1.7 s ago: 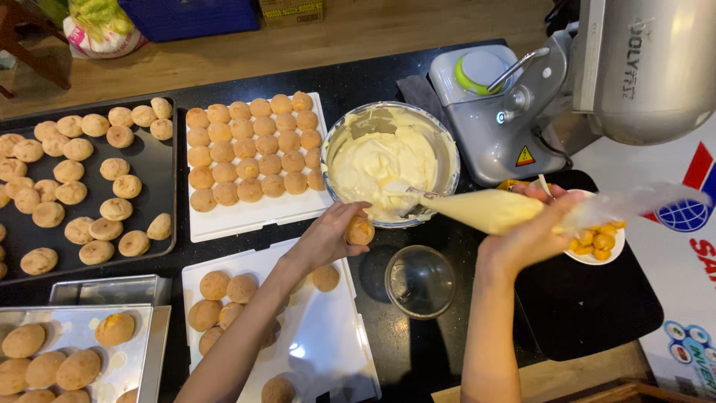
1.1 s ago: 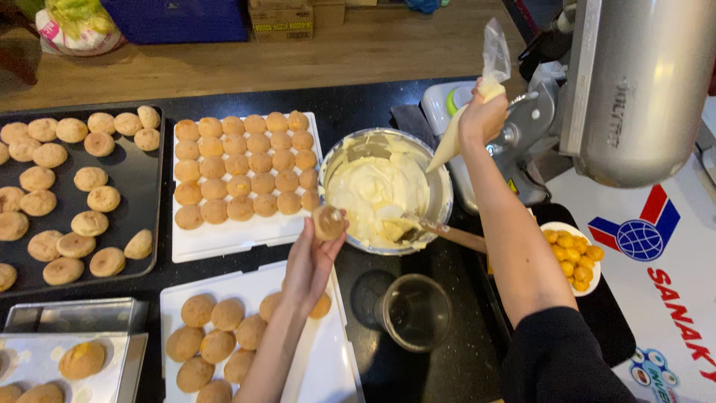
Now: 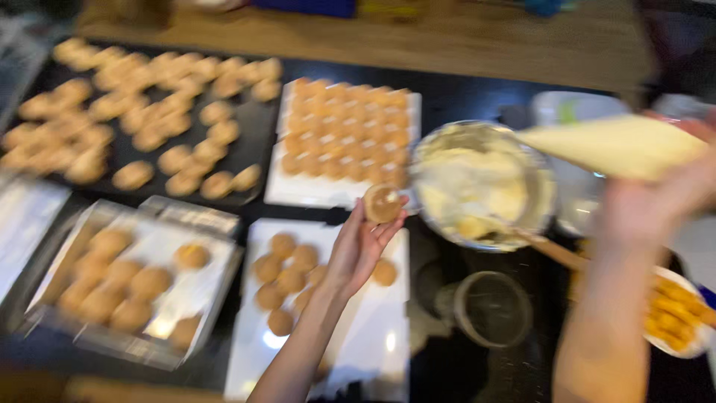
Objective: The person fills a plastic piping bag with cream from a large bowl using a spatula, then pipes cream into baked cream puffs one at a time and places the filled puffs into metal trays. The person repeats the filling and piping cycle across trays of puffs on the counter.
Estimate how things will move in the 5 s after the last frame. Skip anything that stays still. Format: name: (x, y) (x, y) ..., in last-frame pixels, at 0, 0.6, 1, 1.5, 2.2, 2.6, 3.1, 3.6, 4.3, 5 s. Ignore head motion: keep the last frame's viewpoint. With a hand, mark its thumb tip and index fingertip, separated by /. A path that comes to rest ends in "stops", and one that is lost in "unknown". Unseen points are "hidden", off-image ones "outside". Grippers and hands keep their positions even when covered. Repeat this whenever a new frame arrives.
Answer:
plastic piping bag of cream: (626, 148) (483, 245) (425, 251) (412, 281) (387, 275) (328, 251) (265, 285) (333, 290) (490, 278) (535, 241)
golden cream puff: (383, 204) (209, 285) (198, 297) stops
golden cream puff: (216, 113) (216, 113) (216, 113) (216, 113) (224, 117) (178, 186) (111, 243) (188, 258) (385, 252) (473, 212)
left hand: (354, 204)/(385, 194) (240, 298)/(232, 264) (215, 224)/(216, 216) (271, 191)/(273, 178) (257, 124)/(254, 112) (228, 199)/(248, 191) (212, 239)/(232, 232) (253, 242)/(277, 233) (371, 230)/(395, 218) (431, 184)/(458, 183)
right hand: outside/(697, 118) (545, 231)/(528, 238) (484, 235)/(461, 239) (477, 277)/(451, 279) (450, 270)/(427, 268) (408, 292)/(387, 265) (344, 345)/(320, 299) (425, 326)/(403, 304) (638, 310)/(569, 290) (648, 260)/(604, 241)

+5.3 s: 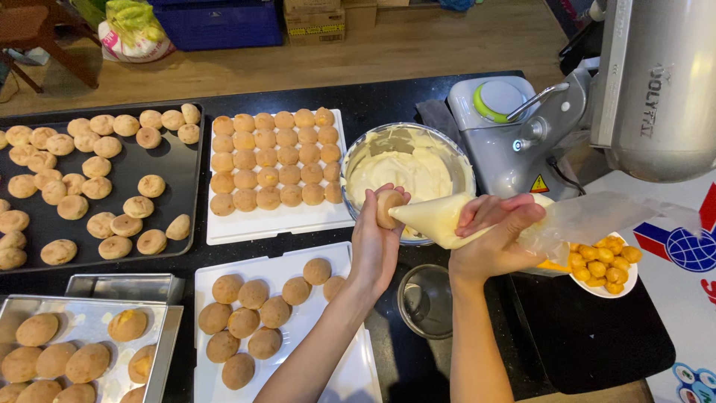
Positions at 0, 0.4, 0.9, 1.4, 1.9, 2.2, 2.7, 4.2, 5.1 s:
plastic piping bag of cream: (459, 219) (452, 205) (520, 238) (521, 264) (514, 267) (512, 263) (436, 245) (203, 282) (260, 260)
golden cream puff: (389, 208) (381, 199) (331, 194) (342, 193) (321, 197) (314, 209) (151, 299) (164, 325) (164, 325)
golden cream puff: (54, 191) (54, 191) (54, 191) (54, 191) (54, 191) (54, 191) (54, 191) (54, 191) (118, 190)
left hand: (362, 194)/(390, 186) (358, 188)/(383, 177) (310, 187)/(331, 179) (356, 193)/(338, 181) (337, 193)/(314, 186) (292, 202)/(315, 193) (166, 291)/(142, 282) (190, 125)/(228, 153) (135, 198)/(131, 173)
right hand: (539, 209)/(508, 208) (501, 175)/(490, 176) (604, 219)/(591, 209) (609, 255)/(589, 246) (606, 261)/(587, 247) (610, 262)/(586, 249) (497, 209)/(487, 216) (162, 246)/(128, 248) (291, 224)/(274, 230)

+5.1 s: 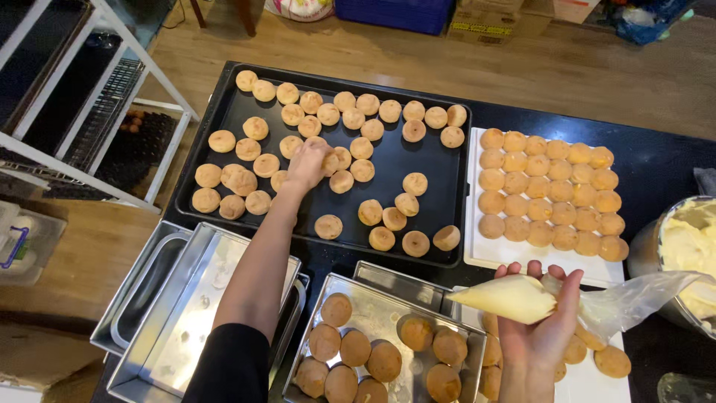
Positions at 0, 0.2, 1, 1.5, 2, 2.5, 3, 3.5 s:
plastic piping bag of cream: (524, 299) (527, 303) outside outside (548, 400) (548, 388) (518, 372) (516, 381)
golden cream puff: (328, 163) (336, 147) (435, 343) (435, 351) (440, 349) (449, 353) (444, 345) (448, 351)
left hand: (328, 171)/(334, 147) (344, 153)/(338, 130) (408, 330)/(430, 313) (407, 332)/(426, 316) (407, 332)/(432, 312) (415, 337)/(439, 306) (405, 321)/(429, 287) (406, 329)/(435, 294)
right hand: (584, 278)/(554, 275) (598, 284)/(565, 282) outside outside outside outside/(597, 402) outside/(560, 388) outside

